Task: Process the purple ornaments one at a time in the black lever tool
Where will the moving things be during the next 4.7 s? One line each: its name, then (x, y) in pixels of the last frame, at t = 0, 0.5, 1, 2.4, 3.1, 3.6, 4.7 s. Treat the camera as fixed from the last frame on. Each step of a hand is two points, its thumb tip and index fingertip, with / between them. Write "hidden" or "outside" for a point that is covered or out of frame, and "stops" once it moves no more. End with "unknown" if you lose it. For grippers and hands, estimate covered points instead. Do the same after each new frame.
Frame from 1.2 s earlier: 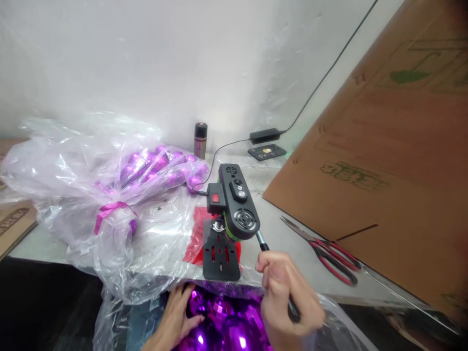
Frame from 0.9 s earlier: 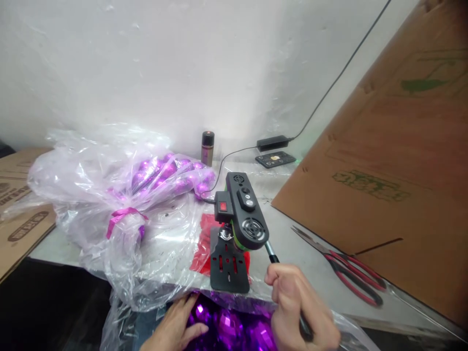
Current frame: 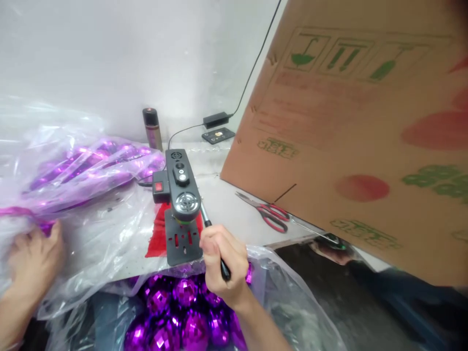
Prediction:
purple faceted ball ornament: (64, 238) (67, 237) (147, 255) (154, 239) (169, 231) (174, 231) (179, 236)
right hand: (206, 238)/(202, 262) (208, 237)/(204, 262) (208, 235)/(205, 263) (210, 233)/(204, 260) (208, 227)/(202, 252) (209, 228)/(204, 252) (209, 221)/(206, 247)

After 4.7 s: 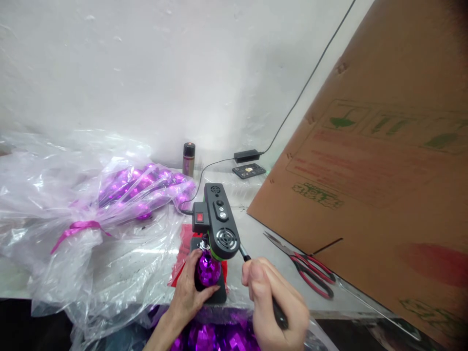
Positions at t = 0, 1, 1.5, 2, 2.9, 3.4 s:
black-gripped metal press lever: (263, 288) (258, 295) (255, 296) (255, 297) (255, 299) (253, 294)
right hand: (252, 266)/(249, 295) (254, 279)/(244, 308) (254, 286)/(245, 320) (255, 284)/(245, 315) (255, 287)/(242, 314) (257, 281)/(240, 305)

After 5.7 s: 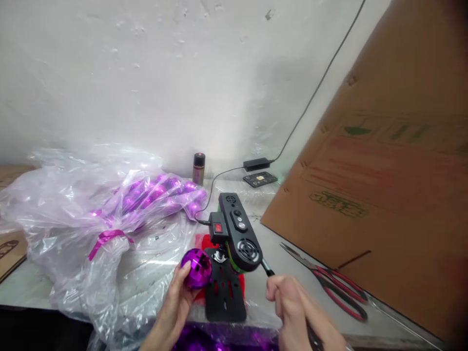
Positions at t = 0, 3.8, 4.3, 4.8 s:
purple faceted ball ornament: (196, 268) (227, 287) stops
left hand: (187, 260)/(193, 256) (228, 298)/(220, 266) stops

